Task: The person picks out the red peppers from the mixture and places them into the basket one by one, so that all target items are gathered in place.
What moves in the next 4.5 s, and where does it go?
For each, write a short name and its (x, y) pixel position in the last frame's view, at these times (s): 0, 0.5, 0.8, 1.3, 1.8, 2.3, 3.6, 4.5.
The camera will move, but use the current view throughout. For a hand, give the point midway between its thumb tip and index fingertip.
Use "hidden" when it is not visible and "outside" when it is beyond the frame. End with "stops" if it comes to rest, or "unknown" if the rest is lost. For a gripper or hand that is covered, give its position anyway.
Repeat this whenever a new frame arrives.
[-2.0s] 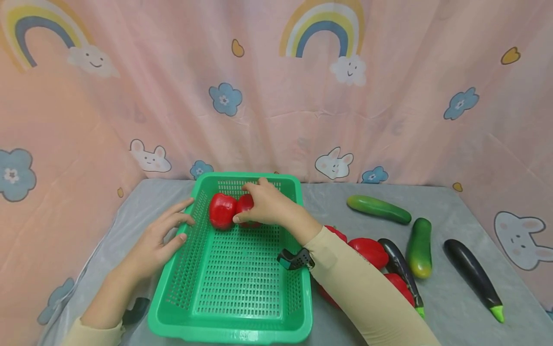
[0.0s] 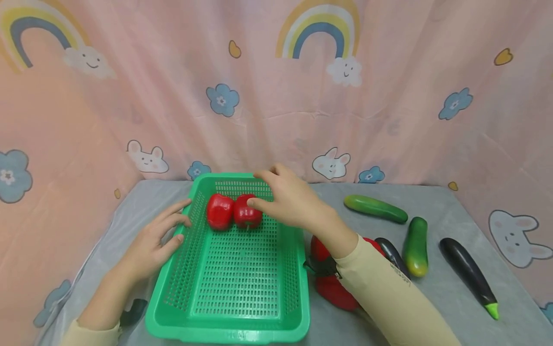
right hand: (263, 190) (280, 189) (290, 190) (304, 196) (317, 206) (327, 213) (326, 236) (325, 243)

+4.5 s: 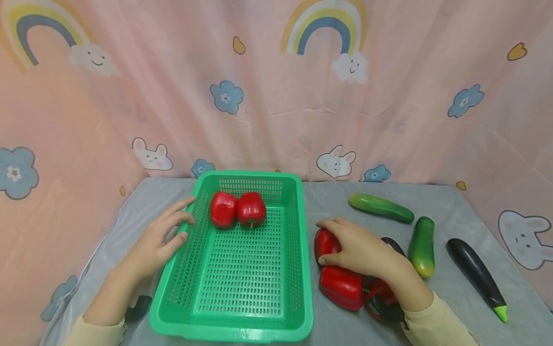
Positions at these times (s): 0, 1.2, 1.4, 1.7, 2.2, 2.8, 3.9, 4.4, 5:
red bell pepper: (329, 245) (327, 239) (327, 237) (327, 234) (329, 228) (331, 223) (323, 216) (311, 212) (298, 205)
right hand: (329, 242) (327, 233) (328, 231) (328, 229) (331, 222) (334, 216) (324, 208) (313, 206) (303, 202)

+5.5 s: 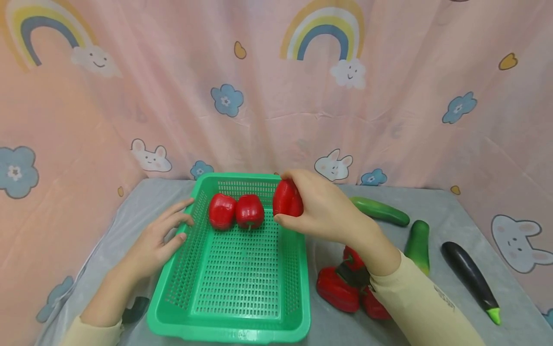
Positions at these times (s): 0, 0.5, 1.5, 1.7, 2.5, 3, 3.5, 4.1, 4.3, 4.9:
red bell pepper: (289, 200) (276, 196) (252, 196) (245, 196) (225, 203) (221, 207) (215, 213) (214, 222) (213, 227) (212, 238)
right hand: (290, 199) (277, 195) (253, 193) (246, 194) (229, 201) (223, 204) (217, 213) (215, 222) (214, 226) (214, 237)

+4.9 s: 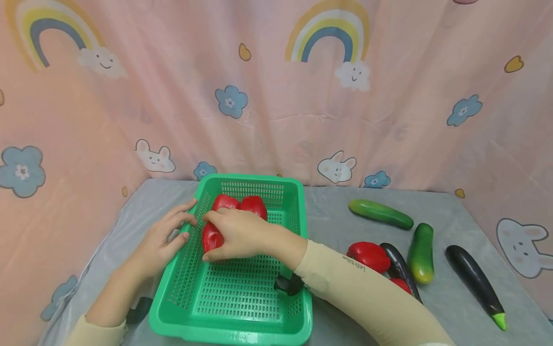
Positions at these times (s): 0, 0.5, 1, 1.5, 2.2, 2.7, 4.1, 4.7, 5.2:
right hand: (217, 238) (219, 244) (218, 244) (217, 244) (218, 244) (213, 235) (210, 226) (225, 214) (252, 207)

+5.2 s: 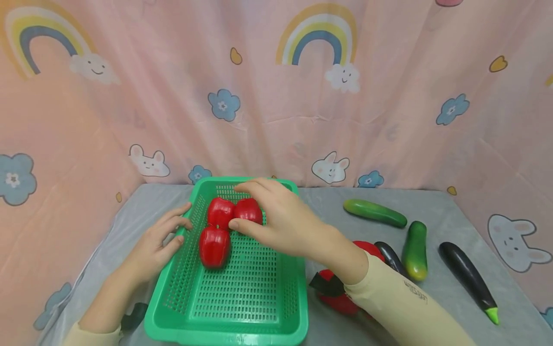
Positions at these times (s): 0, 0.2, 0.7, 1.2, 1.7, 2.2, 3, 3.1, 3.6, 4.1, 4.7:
right hand: (245, 208) (257, 205) (284, 205) (310, 206) (333, 210) (351, 218) (370, 239) (370, 241) (369, 247) stops

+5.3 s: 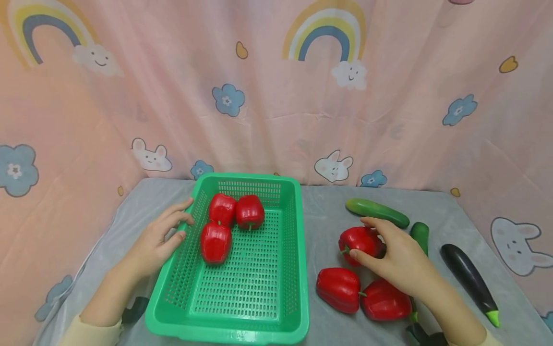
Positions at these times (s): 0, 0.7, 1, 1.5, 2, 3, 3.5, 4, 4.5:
red bell pepper: (360, 245) (341, 230) (333, 226) (319, 223) (301, 220) (262, 231) (252, 239) (245, 247) (245, 250)
right hand: (366, 236) (347, 222) (339, 218) (324, 218) (306, 216) (268, 230) (256, 239) (249, 248) (249, 252)

